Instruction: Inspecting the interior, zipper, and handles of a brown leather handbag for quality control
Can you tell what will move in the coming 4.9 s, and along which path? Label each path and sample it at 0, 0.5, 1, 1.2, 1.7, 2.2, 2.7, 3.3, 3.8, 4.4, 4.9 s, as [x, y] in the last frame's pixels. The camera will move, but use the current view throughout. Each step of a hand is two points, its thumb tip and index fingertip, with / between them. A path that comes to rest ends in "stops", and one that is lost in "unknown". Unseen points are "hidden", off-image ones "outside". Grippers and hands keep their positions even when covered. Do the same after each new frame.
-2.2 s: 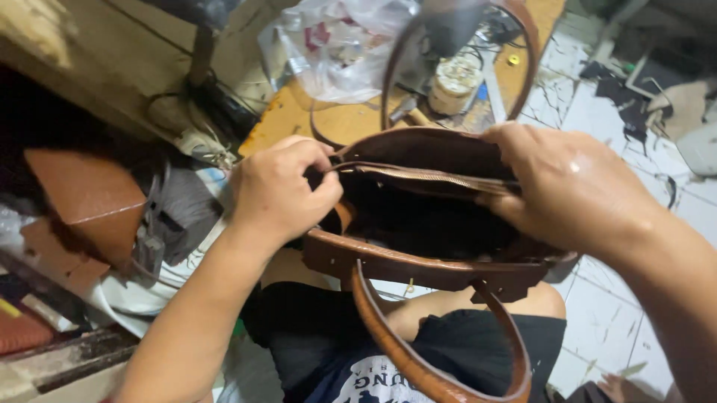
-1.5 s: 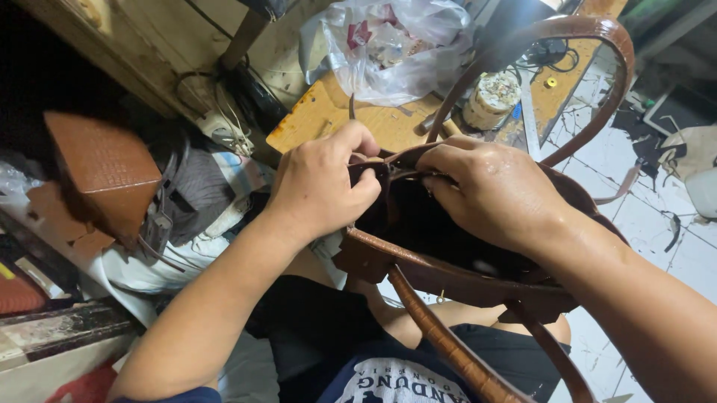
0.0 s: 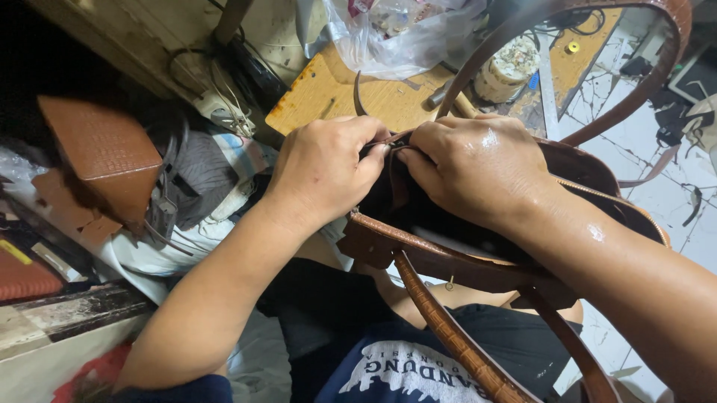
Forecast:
left hand: [378, 147]/[379, 138] [379, 149]/[380, 143] [378, 151]/[381, 142] [378, 156]/[383, 142] [378, 146]/[376, 138] [374, 161]/[380, 143] [371, 155]/[381, 139] [375, 154]/[370, 159] [377, 158]/[375, 160] [376, 159]/[372, 162] [382, 158]/[380, 145]
right hand: [413, 151]/[434, 154] [414, 153]/[426, 156] [415, 182]/[423, 178] [416, 196]/[419, 187] [415, 207]/[416, 196] [415, 196]/[418, 184] [412, 158]/[423, 162] [417, 157]/[421, 153] [417, 153]/[413, 150] [415, 154]/[416, 156] [419, 152]/[425, 162]

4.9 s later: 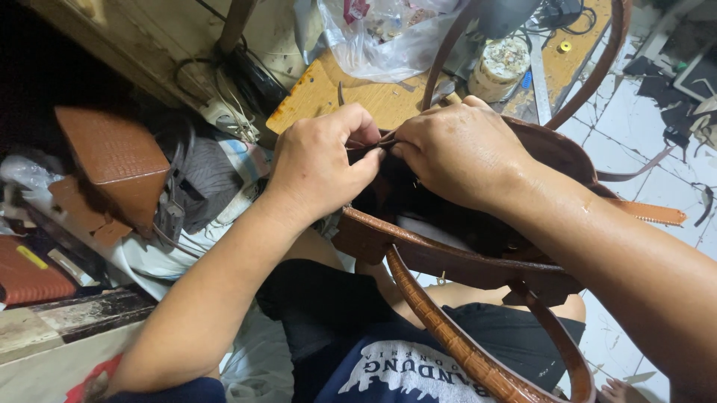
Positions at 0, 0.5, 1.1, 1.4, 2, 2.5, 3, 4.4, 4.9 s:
left hand: [371, 153]/[368, 140] [372, 152]/[375, 137] [373, 147]/[375, 143] [372, 146]/[373, 142] [370, 147]/[371, 141] [372, 148]/[373, 145] [374, 149]/[370, 151] [431, 166]/[448, 103] [457, 155]/[477, 147]
right hand: [408, 146]/[415, 156] [411, 149]/[414, 155] [419, 180]/[411, 151] [477, 182]/[466, 158] [484, 159]/[487, 154] [481, 155]/[483, 151] [483, 157]/[491, 154] [489, 163]/[489, 156] [579, 253]/[596, 199]

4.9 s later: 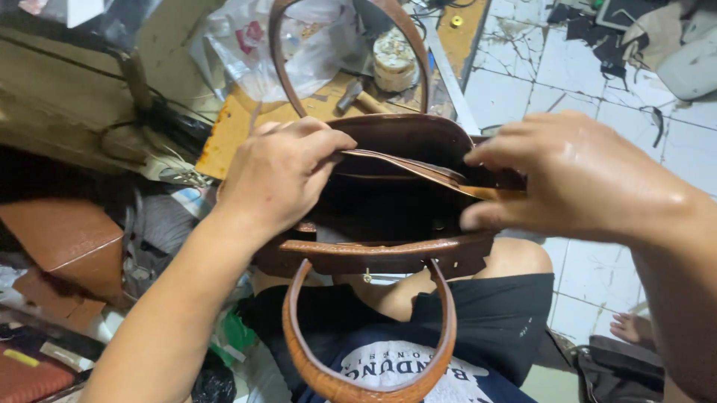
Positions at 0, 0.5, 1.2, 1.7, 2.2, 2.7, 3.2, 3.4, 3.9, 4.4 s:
left hand: [328, 158]/[344, 145] [372, 173]/[380, 132] [432, 176]/[433, 164] [409, 199]/[438, 200] [410, 204]/[432, 200] [407, 200]/[433, 198] [407, 197]/[433, 195] [407, 199]/[433, 195] [444, 166]/[435, 152] [464, 151]/[466, 145]
right hand: [469, 214]/[473, 158] [482, 166]/[468, 157] [483, 187]/[463, 177] [481, 180]/[470, 142] [478, 162]/[469, 142] [487, 164]/[471, 147] [477, 177]/[466, 155] [488, 185]/[466, 158] [491, 172]/[477, 155] [495, 172]/[485, 159]

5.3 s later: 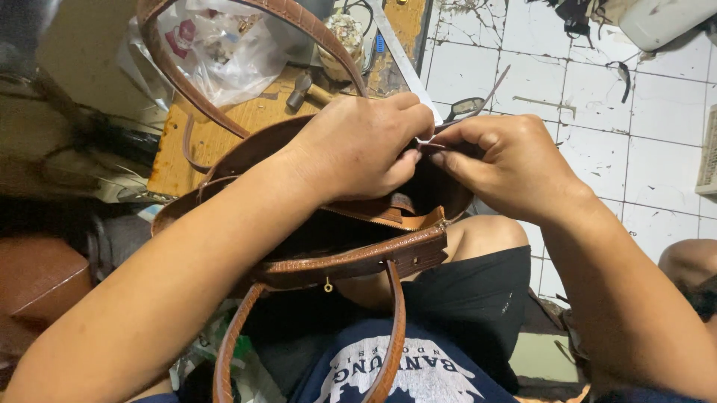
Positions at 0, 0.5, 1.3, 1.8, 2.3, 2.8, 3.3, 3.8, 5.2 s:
left hand: [409, 147]/[406, 124] [406, 133]/[406, 123] [406, 139]/[414, 127] [410, 135]/[411, 126] [402, 134]/[410, 128] [400, 135]/[403, 128] [404, 130]/[404, 126] [376, 211]/[401, 168] [366, 164]/[381, 146]
right hand: [445, 158]/[435, 144] [445, 154]/[436, 142] [445, 156]/[437, 147] [446, 155]/[437, 147] [446, 154]/[437, 146] [445, 153]/[435, 143] [440, 154]/[433, 138] [449, 149]/[440, 140] [443, 186]/[434, 170]

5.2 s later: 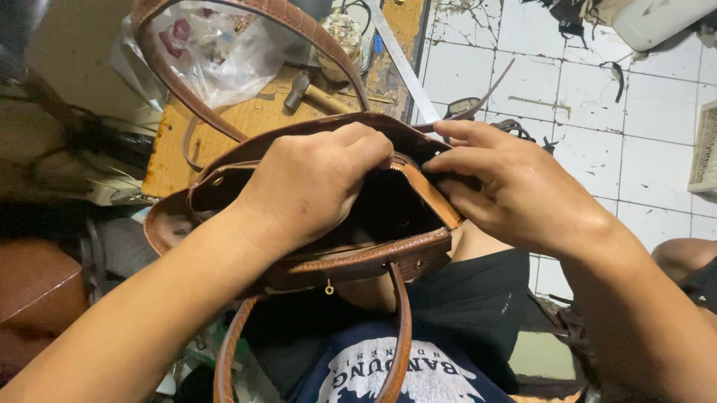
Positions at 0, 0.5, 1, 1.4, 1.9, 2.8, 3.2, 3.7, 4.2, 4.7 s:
left hand: [368, 171]/[383, 152] [368, 160]/[381, 145] [369, 167]/[403, 145] [379, 171]/[387, 157] [401, 158]/[384, 154] [402, 159]/[396, 154] [399, 148]/[386, 148] [394, 147]/[385, 152] [392, 142]/[384, 147] [389, 142]/[384, 148]
right hand: [446, 192]/[437, 175] [395, 197]/[394, 188] [431, 193]/[435, 162] [437, 176]/[436, 164] [438, 173]/[437, 159] [459, 162]/[430, 139] [459, 160]/[432, 142] [454, 163]/[429, 141] [443, 171]/[420, 140] [442, 158]/[424, 138]

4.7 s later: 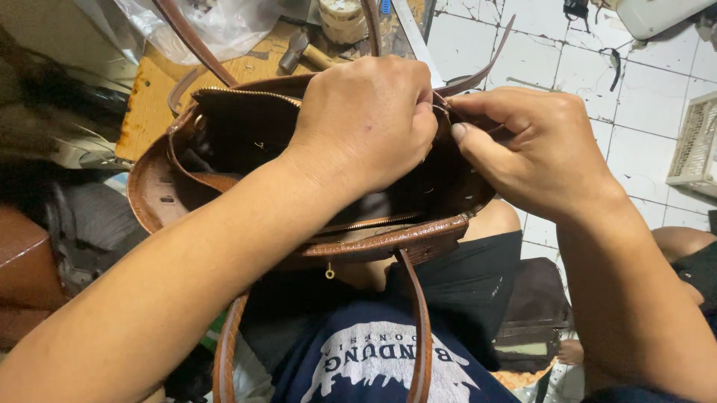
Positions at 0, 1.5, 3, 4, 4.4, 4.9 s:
left hand: [413, 106]/[405, 114] [411, 114]/[402, 120] [411, 141]/[405, 136] [413, 120]/[401, 127] [419, 121]/[405, 125] [421, 121]/[414, 113]
right hand: [469, 128]/[451, 105] [448, 140]/[448, 113] [475, 133]/[456, 112] [466, 136]/[449, 121] [440, 153]/[445, 123] [460, 152]/[471, 90]

